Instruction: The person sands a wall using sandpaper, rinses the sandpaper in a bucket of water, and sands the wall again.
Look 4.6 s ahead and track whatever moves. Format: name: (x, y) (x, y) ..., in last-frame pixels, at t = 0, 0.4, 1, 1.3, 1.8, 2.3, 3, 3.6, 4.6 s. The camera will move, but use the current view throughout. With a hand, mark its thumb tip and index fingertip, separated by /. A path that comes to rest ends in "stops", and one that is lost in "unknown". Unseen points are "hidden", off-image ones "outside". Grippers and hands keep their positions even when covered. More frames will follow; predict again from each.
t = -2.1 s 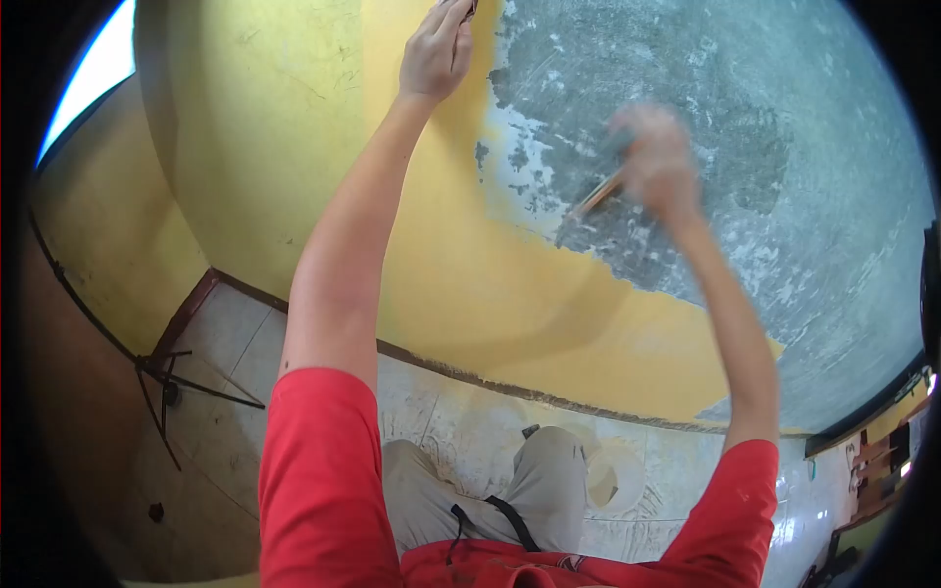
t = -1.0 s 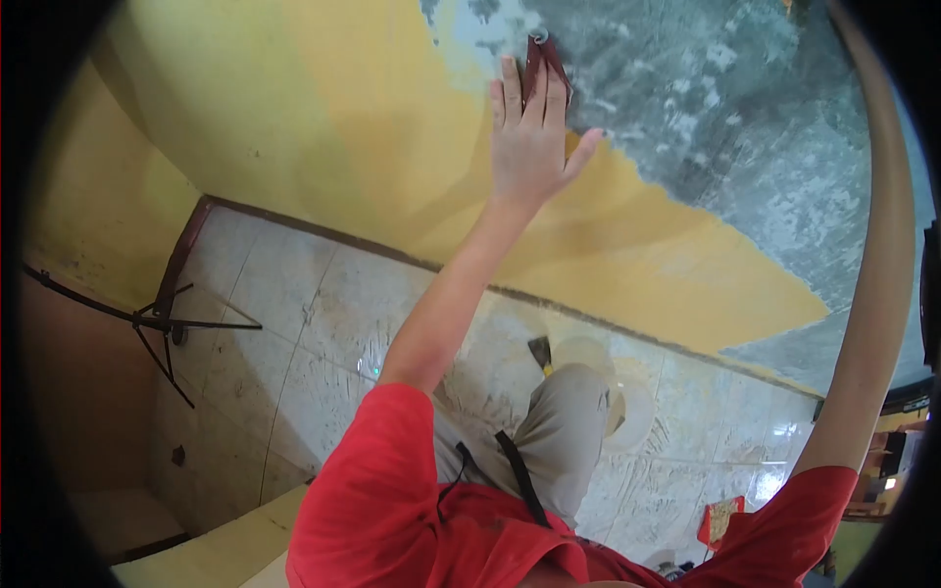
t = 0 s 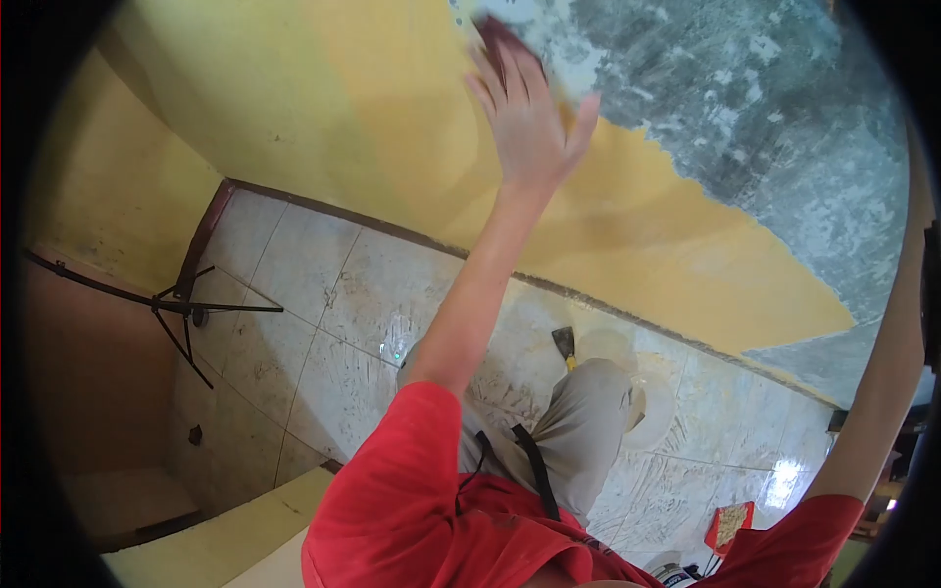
folded dark red sandpaper: (504, 44) (553, 100) (469, 8) outside outside (415, 222) (289, 384) (318, 363) (338, 407)
left hand: (604, 110)/(521, 49) (637, 161)/(561, 105) (564, 61)/(475, 3) (566, 41)/outside (573, 13)/outside (431, 259)/(420, 212) (295, 392)/(290, 376) (325, 371)/(321, 357) (344, 410)/(339, 400)

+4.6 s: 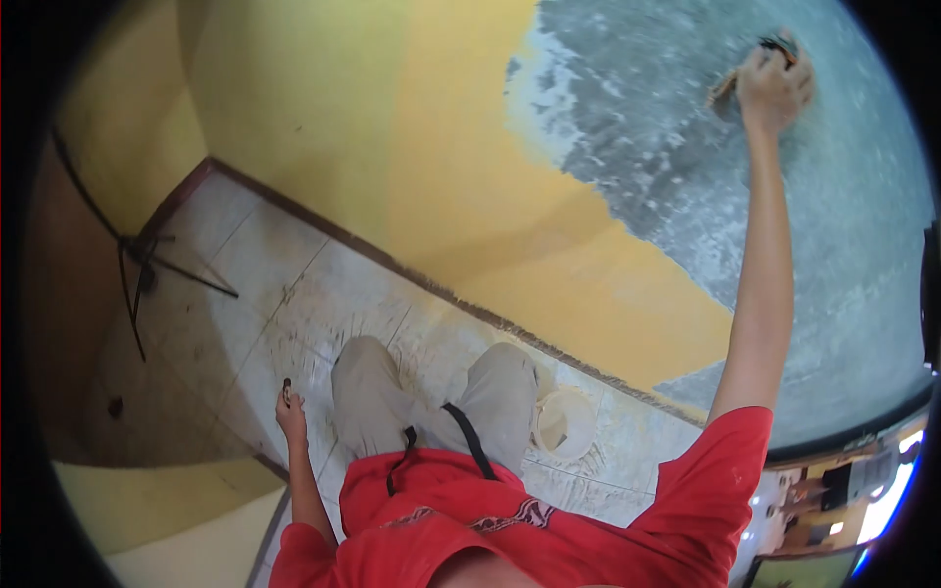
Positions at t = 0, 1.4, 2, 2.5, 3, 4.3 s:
folded dark red sandpaper: (287, 391) hidden (299, 465) (476, 151) hidden hidden
grey and orange rag: (759, 65) hidden (470, 168) (743, 62) (734, 57) (731, 63)

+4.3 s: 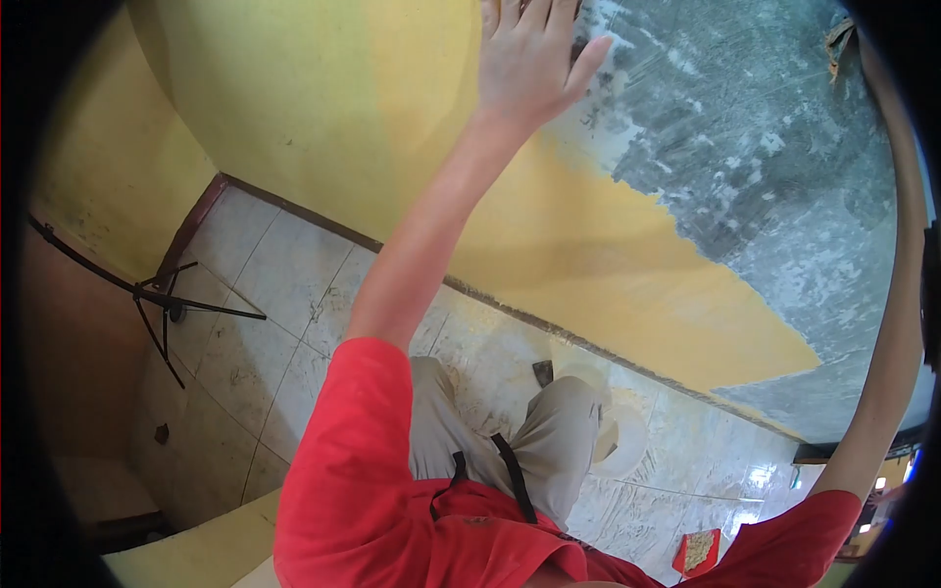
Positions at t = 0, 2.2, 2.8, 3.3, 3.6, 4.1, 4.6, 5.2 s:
folded dark red sandpaper: hidden hidden hidden hidden (525, 114) (527, 89) (560, 120) (556, 118)
grey and orange rag: (840, 40) hidden hidden hidden hidden (843, 60) (844, 66) (846, 71)

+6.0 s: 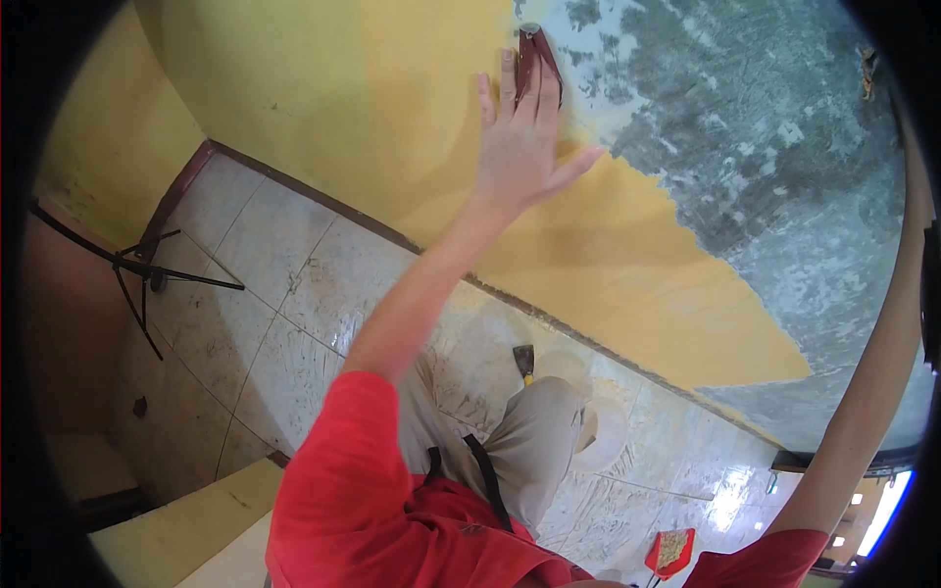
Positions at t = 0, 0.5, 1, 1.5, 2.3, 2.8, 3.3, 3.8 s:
folded dark red sandpaper: (535, 62) (574, 32) (506, 22) (567, 70) (648, 159) (651, 161) (513, 125) outside
left hand: (598, 129)/(527, 44) (636, 128)/(595, 26) (568, 111)/(515, 27) (587, 109)/(535, 15) (567, 189)/(642, 165) (581, 201)/(650, 181) (513, 194)/(522, 132) (625, 56)/outside

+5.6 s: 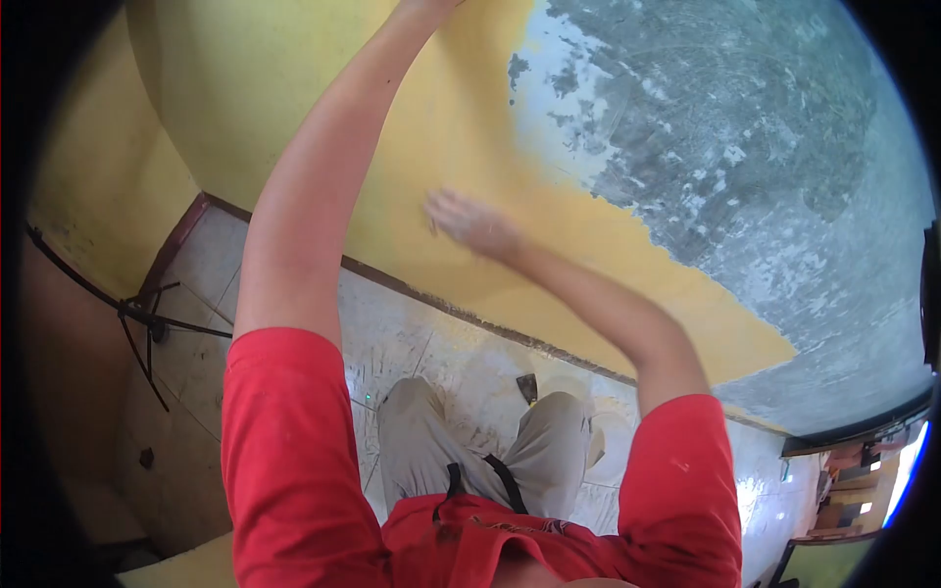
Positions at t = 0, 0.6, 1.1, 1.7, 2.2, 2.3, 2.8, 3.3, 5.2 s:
grey and orange rag: hidden (735, 120) (421, 184) (558, 225) (888, 177) (878, 171) (631, 213) (474, 254) hidden

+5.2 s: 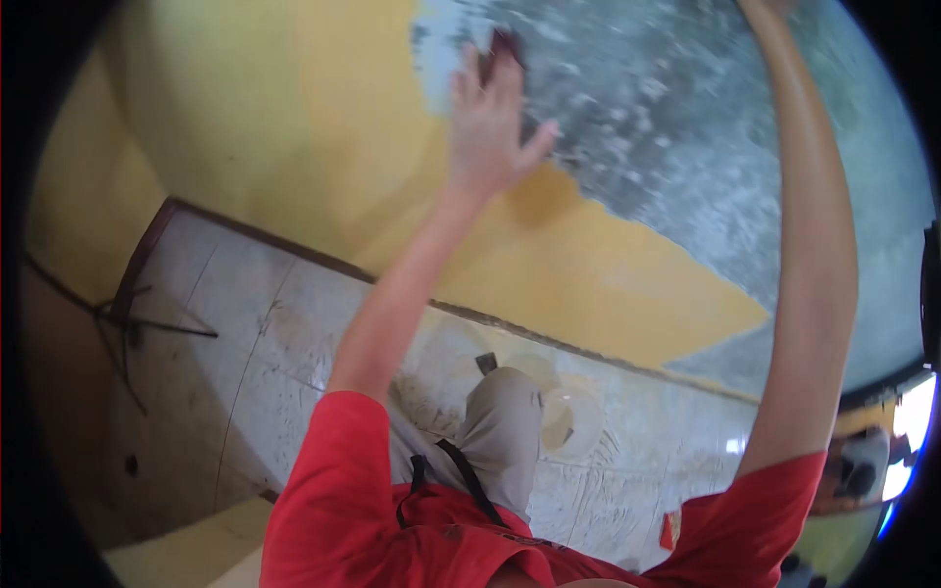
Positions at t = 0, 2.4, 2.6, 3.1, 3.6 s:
folded dark red sandpaper: hidden (446, 377) (452, 385) (567, 423) hidden
grey and orange rag: hidden (501, 293) (478, 359) (473, 385) (473, 385)

